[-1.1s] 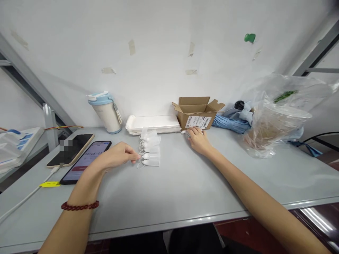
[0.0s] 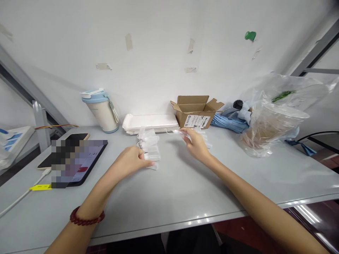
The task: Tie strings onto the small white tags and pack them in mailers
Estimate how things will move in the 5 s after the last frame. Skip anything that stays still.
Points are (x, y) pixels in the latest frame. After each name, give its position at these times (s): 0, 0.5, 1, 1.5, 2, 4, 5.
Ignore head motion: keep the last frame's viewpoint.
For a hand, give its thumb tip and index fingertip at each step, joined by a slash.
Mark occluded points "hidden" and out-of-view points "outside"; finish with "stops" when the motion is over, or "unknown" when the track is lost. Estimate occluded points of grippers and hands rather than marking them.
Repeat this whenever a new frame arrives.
small white needle-tip bottle: (181, 133) (168, 142) (167, 146) (169, 145) (168, 149) (151, 156) hidden
left hand: (155, 162)/(138, 164) (155, 147)/(156, 147) (159, 146)/(158, 151) (159, 147)/(158, 151) (159, 150)/(160, 154) (145, 152)/(143, 157) (157, 154)/(152, 166)
right hand: (185, 137)/(179, 131) (173, 142)/(170, 146) (173, 142)/(174, 153) (174, 141)/(174, 151) (172, 144)/(172, 154) (199, 130)/(195, 130) (196, 127)/(191, 125)

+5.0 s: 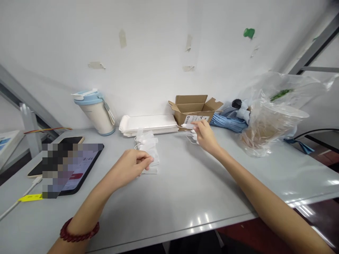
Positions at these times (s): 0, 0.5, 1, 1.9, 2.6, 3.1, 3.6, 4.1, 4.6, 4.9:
small white needle-tip bottle: (191, 126) (167, 149) (170, 146) (170, 147) (169, 149) (168, 151) (168, 153) (169, 151) (164, 155) (148, 156)
left hand: (155, 158)/(151, 169) (150, 149)/(151, 151) (155, 151)/(156, 154) (156, 152)/(156, 156) (157, 151)/(156, 158) (159, 153)/(158, 160) (160, 155)/(159, 162) (159, 152)/(156, 164) (153, 158)/(149, 168) (136, 157)/(131, 165)
right hand: (195, 127)/(190, 125) (177, 146)/(168, 146) (180, 141)/(172, 143) (179, 142)/(172, 145) (174, 146)/(171, 150) (174, 148)/(170, 152) (173, 149)/(170, 153) (173, 147)/(170, 152) (172, 150)/(168, 152) (196, 130)/(194, 129)

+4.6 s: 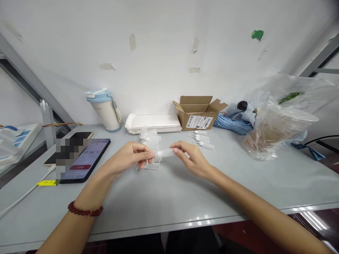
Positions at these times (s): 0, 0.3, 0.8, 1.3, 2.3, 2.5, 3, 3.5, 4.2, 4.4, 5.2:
small white needle-tip bottle: (165, 153) (150, 153) (150, 156) hidden hidden hidden hidden hidden hidden hidden hidden
small white needle-tip bottle: hidden hidden (200, 132) (201, 133) (178, 138) (173, 144) (172, 148) (173, 147) (170, 151) (169, 154) (171, 151)
left hand: (155, 154)/(151, 163) (139, 153)/(134, 160) (142, 153)/(132, 160) (157, 172)/(159, 172) (157, 153)/(153, 157) (157, 147)/(156, 150) (162, 152)/(160, 158) (163, 152)/(161, 158) (163, 153)/(160, 160) (163, 157)/(161, 163) (161, 151)/(160, 159)
right hand: (174, 149)/(169, 150) (198, 131)/(197, 129) (204, 133)/(201, 131) (202, 133)/(201, 131) (183, 133)/(183, 140) (178, 139)/(177, 148) (178, 139)/(178, 151) (178, 139)/(180, 151) (175, 145)/(175, 153) (172, 150)/(173, 157) (176, 145)/(175, 154)

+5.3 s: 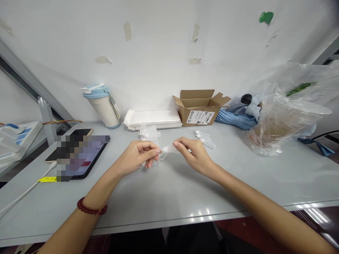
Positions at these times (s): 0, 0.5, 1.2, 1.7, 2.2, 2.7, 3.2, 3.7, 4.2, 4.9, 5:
small white needle-tip bottle: (169, 149) (151, 144) (151, 144) hidden hidden hidden hidden hidden hidden hidden hidden
small white needle-tip bottle: hidden (201, 132) (205, 132) (197, 125) (172, 144) (169, 146) (169, 147) (169, 150) (172, 144) (147, 127) (146, 126)
left hand: (160, 150)/(158, 158) (142, 144)/(137, 152) (145, 137)/(143, 146) (146, 138)/(146, 142) (158, 147)/(158, 150) (157, 143)/(156, 151) (159, 144)/(157, 152) (161, 148)/(159, 156) (161, 142)/(162, 151) (137, 130)/(136, 133) (136, 130)/(136, 132)
right hand: (175, 143)/(173, 149) (202, 131)/(201, 129) (205, 134)/(202, 133) (200, 126)/(196, 125) (177, 139)/(172, 143) (176, 142)/(170, 145) (175, 144)/(171, 149) (174, 148)/(171, 153) (179, 140)/(175, 145) (189, 133)/(186, 127) (194, 133)/(190, 129)

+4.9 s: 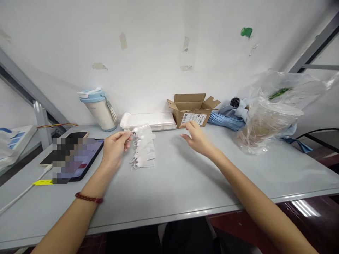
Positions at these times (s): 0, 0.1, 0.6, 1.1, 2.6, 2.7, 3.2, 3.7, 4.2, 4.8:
small white needle-tip bottle: (197, 138) (197, 138) (198, 137) (198, 138) (166, 145) (166, 145) (166, 145) (165, 149) (164, 150) (143, 130)
left hand: (133, 133)/(132, 136) (132, 133)/(131, 135) (135, 133)/(135, 132) (132, 134)/(133, 132) (155, 146)/(155, 147) (155, 146)/(156, 147) (155, 145)/(156, 148) (156, 150)/(157, 154) (156, 151)/(157, 151) (135, 133)/(134, 136)
right hand: (182, 134)/(179, 129) (188, 135)/(184, 131) (196, 141)/(196, 136) (195, 141)/(197, 139) (169, 140)/(175, 152) (170, 140)/(176, 152) (169, 140)/(175, 153) (166, 144)/(174, 155) (167, 143)/(173, 155) (185, 142)/(185, 141)

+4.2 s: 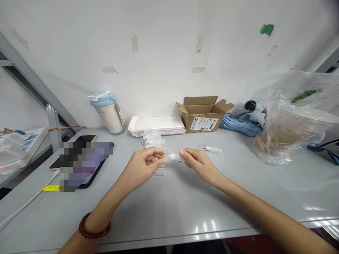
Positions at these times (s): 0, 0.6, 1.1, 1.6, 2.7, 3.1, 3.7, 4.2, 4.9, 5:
small white needle-tip bottle: (175, 157) (153, 135) (154, 136) hidden hidden hidden hidden hidden hidden hidden
small white needle-tip bottle: (213, 150) (213, 150) (212, 150) (183, 157) (178, 158) (178, 159) (178, 158) (178, 160) (177, 163) (177, 163)
left hand: (168, 159)/(167, 158) (144, 137)/(143, 141) (140, 140)/(142, 137) (157, 146)/(162, 146) (166, 150)/(164, 159) (165, 151)/(164, 160) (165, 151)/(163, 160) (167, 155)/(166, 160) (169, 157)/(166, 164) (169, 158)/(166, 164)
right hand: (180, 149)/(185, 163) (196, 147)/(196, 146) (212, 154)/(209, 149) (177, 158)/(172, 154) (179, 156)/(176, 155) (179, 157)/(175, 156) (179, 156)/(176, 156) (178, 157)/(176, 157) (177, 160)/(174, 159) (177, 160)/(174, 158)

